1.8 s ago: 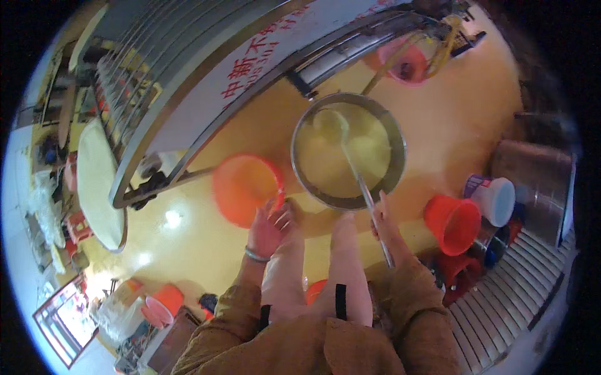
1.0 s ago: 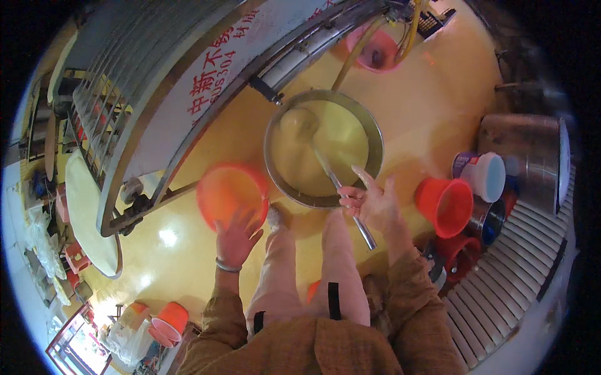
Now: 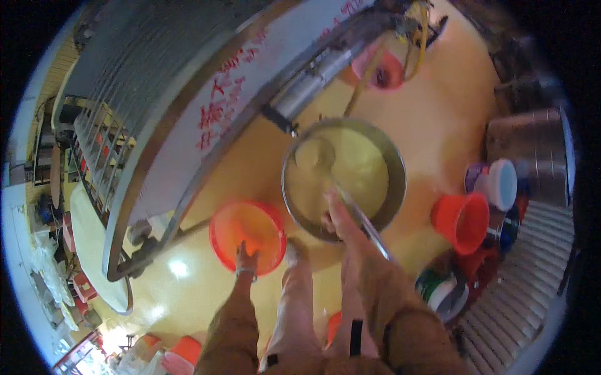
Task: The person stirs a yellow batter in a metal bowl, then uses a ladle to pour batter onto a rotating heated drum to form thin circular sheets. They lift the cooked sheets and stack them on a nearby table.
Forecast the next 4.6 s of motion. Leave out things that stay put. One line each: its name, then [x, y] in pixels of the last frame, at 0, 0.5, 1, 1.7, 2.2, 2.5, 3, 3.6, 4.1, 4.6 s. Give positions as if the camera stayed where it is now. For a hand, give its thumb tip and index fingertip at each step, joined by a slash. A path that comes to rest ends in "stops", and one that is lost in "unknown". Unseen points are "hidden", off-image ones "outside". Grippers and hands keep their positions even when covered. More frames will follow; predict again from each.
left hand: [255, 240]/[250, 233] [247, 232]/[293, 215] [346, 229]/[382, 209] [460, 136]/[473, 138] [494, 30]/[501, 42] unknown
right hand: [332, 179]/[318, 186] [410, 203]/[360, 200] [509, 212]/[489, 203] [556, 179]/[549, 162] unknown

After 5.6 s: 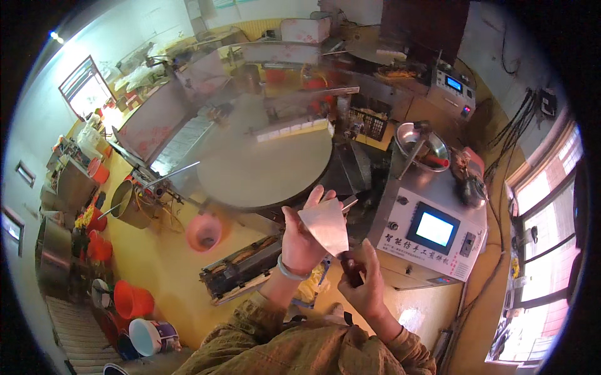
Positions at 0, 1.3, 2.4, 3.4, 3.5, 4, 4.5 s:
metal scraper with red-brown handle: [333, 236] [298, 241] [312, 253] [316, 270] [319, 272] [308, 263] [310, 259]
left hand: [283, 204]/[320, 187] [224, 228]/[270, 188] [299, 247]/[314, 242] [305, 256]/[319, 269] [311, 262]/[324, 274] [299, 248]/[315, 267] [296, 245]/[314, 254]
right hand: [344, 277]/[362, 240] [321, 280]/[335, 247] [403, 227]/[360, 200] [372, 266]/[338, 229] [364, 272]/[335, 230] [333, 282]/[344, 228] [415, 251]/[364, 254]

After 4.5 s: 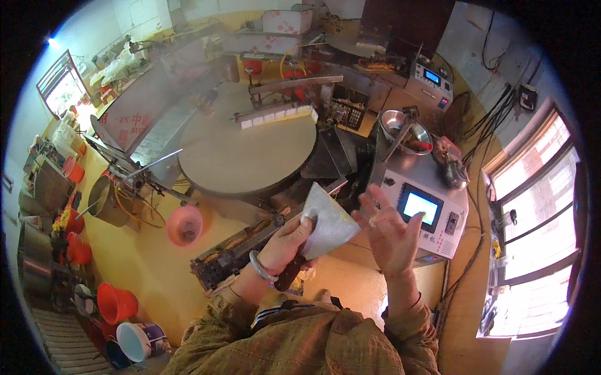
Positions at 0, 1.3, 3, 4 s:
metal scraper with red-brown handle: [319, 232] [328, 252] [316, 242] [329, 254]
left hand: [307, 218]/[323, 227] [322, 246]/[331, 240] [303, 224]/[318, 236] [320, 249]/[332, 243]
right hand: [425, 213]/[381, 217] [391, 200]/[341, 214] [382, 205]/[368, 212] [395, 194]/[353, 221]

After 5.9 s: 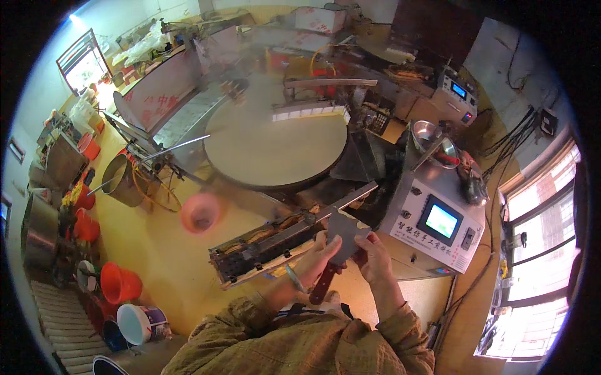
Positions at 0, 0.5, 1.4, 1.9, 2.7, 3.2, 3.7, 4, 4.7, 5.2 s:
metal scraper with red-brown handle: [339, 246] [297, 179] [248, 200] [277, 168] [411, 179] [448, 184] stops
brownish cloth rag: [466, 167] [466, 167] [466, 167] [466, 167] [466, 167] [466, 167] [466, 167] [455, 163] [533, 213] [507, 244]
left hand: [337, 235]/[341, 236] [290, 202]/[293, 204] [234, 210]/[227, 200] [261, 198]/[285, 201] [447, 184]/[455, 192] [451, 187]/[465, 195] [453, 195]/[462, 201] [452, 204]/[457, 207] [503, 213]/[498, 201] [505, 258]/[511, 243]
right hand: [360, 235]/[359, 230] [359, 208]/[353, 206] [392, 240]/[385, 240] [380, 244]/[374, 241] [461, 266]/[459, 264] [495, 254]/[488, 247] [469, 166]/[465, 158] [455, 164]/[454, 160] [538, 213]/[534, 204] [511, 247]/[505, 233]

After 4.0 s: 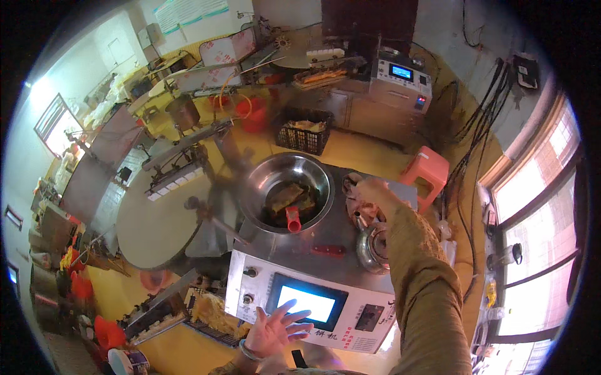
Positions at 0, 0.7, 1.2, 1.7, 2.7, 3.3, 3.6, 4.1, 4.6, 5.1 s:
brownish cloth rag: [357, 195] [487, 307] outside [270, 358] [273, 355] [223, 339] [207, 345] [212, 331] [206, 338] [290, 336]
left hand: [257, 307]/[294, 301] [371, 331]/[378, 295] outside outside/[272, 367] [194, 373]/[222, 366] [210, 339]/[212, 333] [193, 345]/[209, 335] [193, 339]/[212, 330] [180, 329]/[197, 328] [267, 340]/[284, 340]
right hand: [359, 195]/[360, 189] [504, 298]/[499, 276] outside/[378, 358] [291, 351]/[275, 334] [317, 355]/[286, 354] [252, 344]/[255, 325] [228, 354]/[207, 336] [224, 357]/[201, 345] outside/[236, 352] [282, 353]/[295, 328]

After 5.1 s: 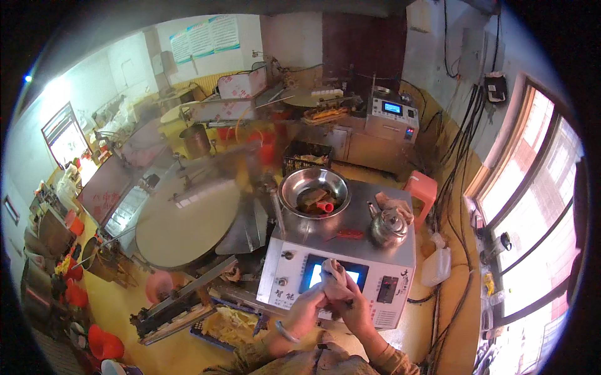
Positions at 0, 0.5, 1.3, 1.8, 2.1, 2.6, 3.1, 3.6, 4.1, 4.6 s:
metal scraper with red-brown handle: [338, 234] [338, 234] [335, 233] [340, 251] [421, 250] [476, 245] [466, 179] [424, 132] [394, 103] [360, 86]
brownish cloth rag: [337, 282] [411, 176] [363, 202] [363, 202] [363, 202] [363, 202] [363, 202] [363, 202] hidden hidden
left hand: [320, 285]/[332, 286] [329, 284]/[329, 282] [321, 302]/[323, 303] [322, 326]/[323, 328] [377, 315]/[375, 316] [424, 284]/[421, 285] [426, 223]/[424, 223] [411, 176]/[409, 177] [384, 150]/[382, 150] [345, 133]/[345, 134]
right hand: [332, 299]/[342, 270] [417, 185]/[418, 173] [344, 236]/[342, 225] [358, 266]/[356, 255] [440, 271]/[439, 255] [480, 261]/[479, 254] [472, 194]/[468, 193] [433, 144]/[430, 143] [403, 109]/[399, 109] [365, 89]/[364, 88]

